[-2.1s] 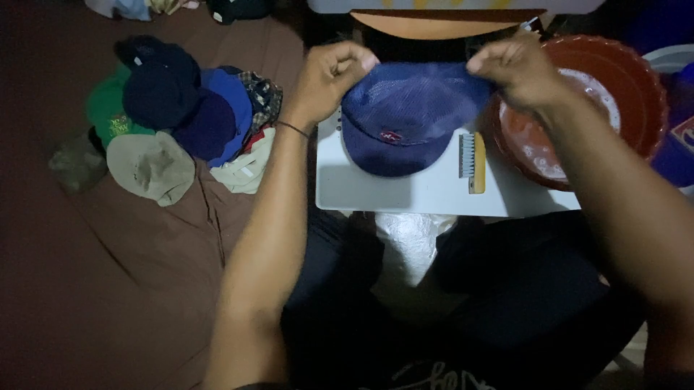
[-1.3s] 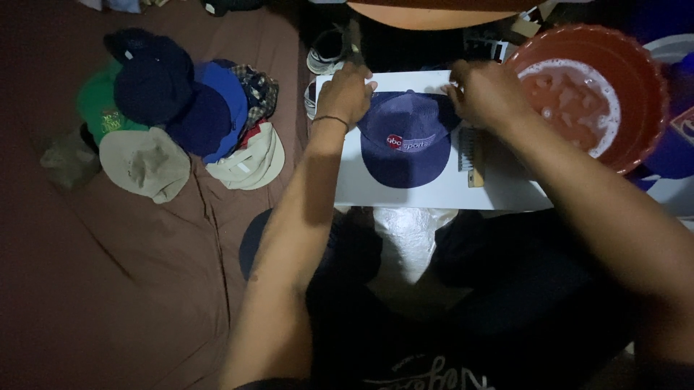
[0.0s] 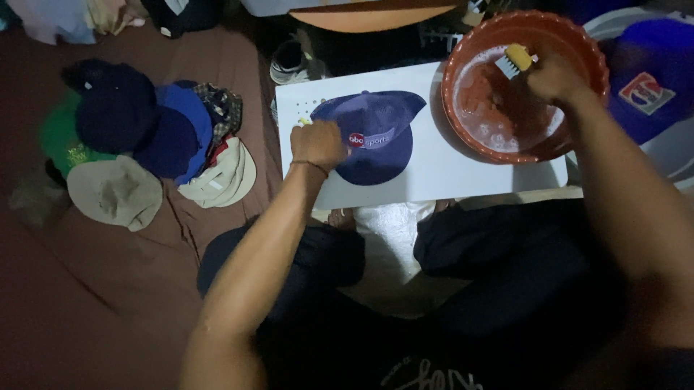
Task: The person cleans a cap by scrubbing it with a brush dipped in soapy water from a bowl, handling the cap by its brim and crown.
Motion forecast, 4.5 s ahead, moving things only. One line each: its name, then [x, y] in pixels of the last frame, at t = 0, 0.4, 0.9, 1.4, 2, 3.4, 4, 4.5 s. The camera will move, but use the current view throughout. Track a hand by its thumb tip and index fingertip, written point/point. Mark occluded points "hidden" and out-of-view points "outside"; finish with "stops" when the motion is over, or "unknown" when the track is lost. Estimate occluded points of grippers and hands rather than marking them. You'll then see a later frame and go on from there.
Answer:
navy ABC Sports cap: [369, 134] [369, 134] [369, 134] [369, 134] [369, 134] [346, 107] [349, 108] [353, 107]
yellow scrub brush: [517, 61] [501, 64] [493, 70] [573, 13] [541, 38] [391, 125] [400, 124] [400, 121]
left hand: [347, 147]/[333, 137] [353, 172]/[338, 128] [351, 171]/[333, 145] [352, 165]/[333, 135] [363, 161]/[331, 134] stops
right hand: [531, 75]/[522, 51] [494, 91]/[508, 65] [491, 89]/[504, 65] [556, 39]/[549, 7] [551, 40]/[537, 30] [390, 144]/[387, 133] [407, 138]/[409, 121] [393, 155]/[393, 136]

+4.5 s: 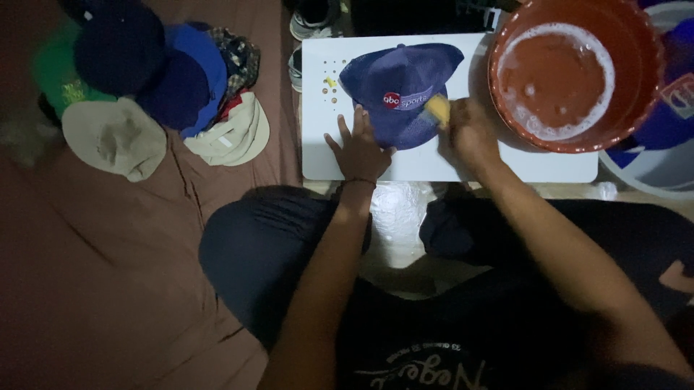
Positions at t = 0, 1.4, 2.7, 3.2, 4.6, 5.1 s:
navy ABC Sports cap: [402, 92] [401, 92] [399, 107] stops
yellow scrub brush: [439, 110] [448, 98] [439, 124] [439, 124] [435, 126] [409, 143]
left hand: [392, 148]/[365, 111] [392, 149]/[365, 113] [399, 146]/[359, 110] [405, 129]/[356, 112] [392, 117]/[363, 122] [368, 118]/[358, 122]
right hand: [424, 147]/[426, 125] [450, 110]/[460, 97] [434, 137]/[447, 114] [435, 138]/[450, 123] [431, 136]/[443, 121] [413, 157]/[415, 133]

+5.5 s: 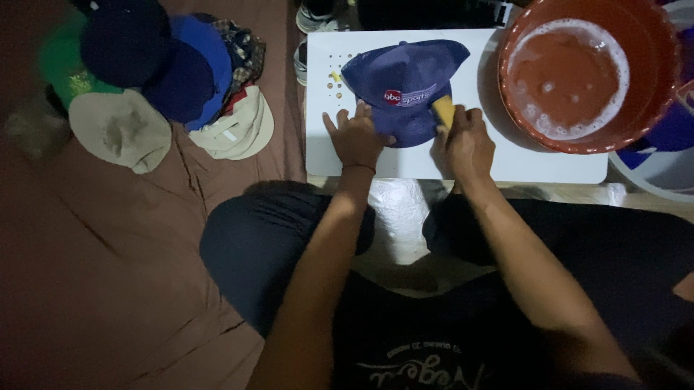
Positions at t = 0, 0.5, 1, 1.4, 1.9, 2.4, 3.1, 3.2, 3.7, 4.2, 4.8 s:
yellow scrub brush: [445, 113] [443, 121] [575, 41] [557, 57] [651, 42] [520, 60] [422, 133] [425, 129] [417, 135] [409, 128] [428, 126]
left hand: [381, 124]/[369, 106] [389, 130]/[368, 107] [415, 137]/[375, 109] [409, 140]/[372, 111] [387, 139]/[376, 112] [406, 132]/[370, 101] [394, 137]/[372, 103] [394, 138]/[371, 103] [393, 136]/[371, 104] [399, 144]/[371, 103] [398, 136]/[369, 104]
right hand: [440, 131]/[456, 108] [440, 137]/[455, 116] [569, 56]/[583, 28] [548, 76]/[569, 45] [679, 18]/[658, 12] [519, 76]/[550, 39] [418, 144]/[428, 117] [423, 141]/[431, 118] [419, 146]/[423, 126] [413, 142]/[419, 120] [426, 138]/[435, 120]

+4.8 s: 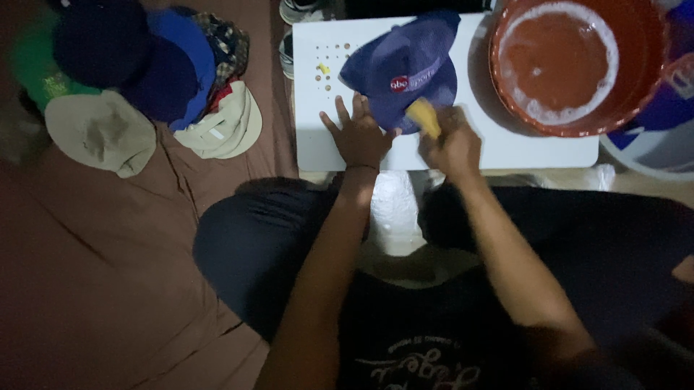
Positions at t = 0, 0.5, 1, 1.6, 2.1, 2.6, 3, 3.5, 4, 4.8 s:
yellow scrub brush: [425, 118] [413, 125] [427, 125] [422, 121] [420, 120] [448, 110] [443, 118] [444, 107] [422, 120] [379, 110]
right hand: [423, 131]/[432, 112] [414, 142]/[416, 113] [426, 142]/[439, 117] [426, 135]/[428, 117] [426, 135]/[429, 116] [449, 115]/[457, 103] [442, 132]/[449, 112] [442, 133]/[453, 108] [426, 139]/[433, 121] [391, 124]/[389, 101]

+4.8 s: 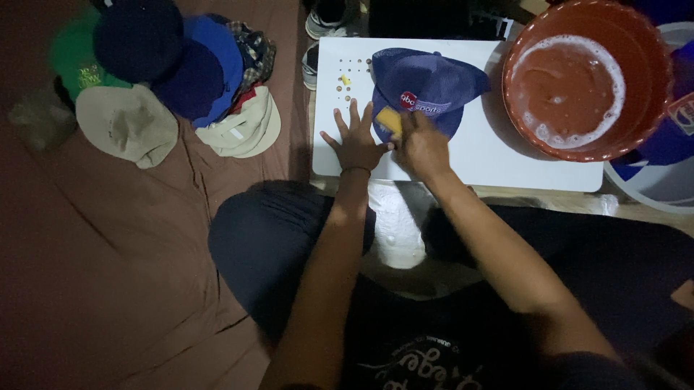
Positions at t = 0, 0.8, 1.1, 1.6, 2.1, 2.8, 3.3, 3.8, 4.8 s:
navy ABC Sports cap: [425, 95] [419, 113] [422, 124] [414, 125] [407, 128] [402, 133] stops
yellow scrub brush: [391, 122] [454, 98] [476, 96] [433, 166] [427, 99] [401, 106] [416, 107] [436, 115] [622, 47]
left hand: [392, 144]/[369, 102] [367, 137]/[349, 105] [382, 131]/[368, 126] [384, 120]/[384, 102] [378, 129]/[379, 98] [370, 130]/[374, 97] [369, 129]/[371, 95] [366, 115]/[369, 101] [405, 130]/[390, 113]
right hand: [402, 137]/[402, 115] [448, 111]/[469, 98] [467, 108]/[486, 99] [426, 165]/[430, 158] [431, 110]/[429, 87] [404, 114]/[398, 93] [427, 116]/[417, 96] [448, 127]/[443, 110] [616, 63]/[615, 50]

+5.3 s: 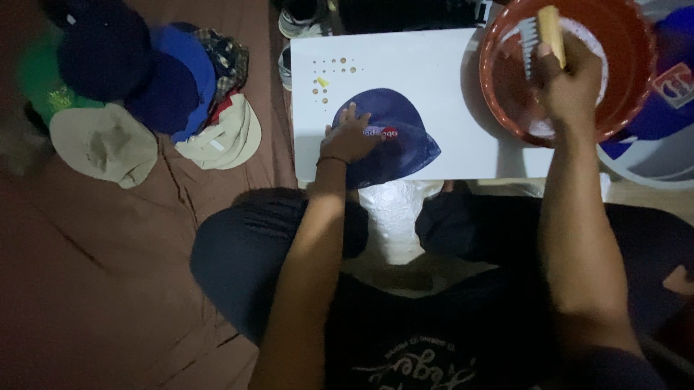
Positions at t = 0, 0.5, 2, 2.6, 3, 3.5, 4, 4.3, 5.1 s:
yellow scrub brush: [544, 41] [403, 109] [392, 109] [376, 90] [387, 96] [387, 109] [375, 110] [415, 108] [413, 115]
left hand: [389, 134]/[371, 111] [387, 131]/[372, 109] [370, 123]/[347, 92] [372, 125]/[344, 92] [371, 126]/[345, 94] [380, 130]/[337, 85] stops
right hand: [540, 55]/[550, 35] [420, 114]/[412, 102] [406, 109]/[394, 87] [389, 105]/[382, 86] [391, 108]/[389, 88] [397, 116]/[385, 101] [386, 119]/[376, 101] [427, 117]/[418, 101] [421, 124]/[410, 105]

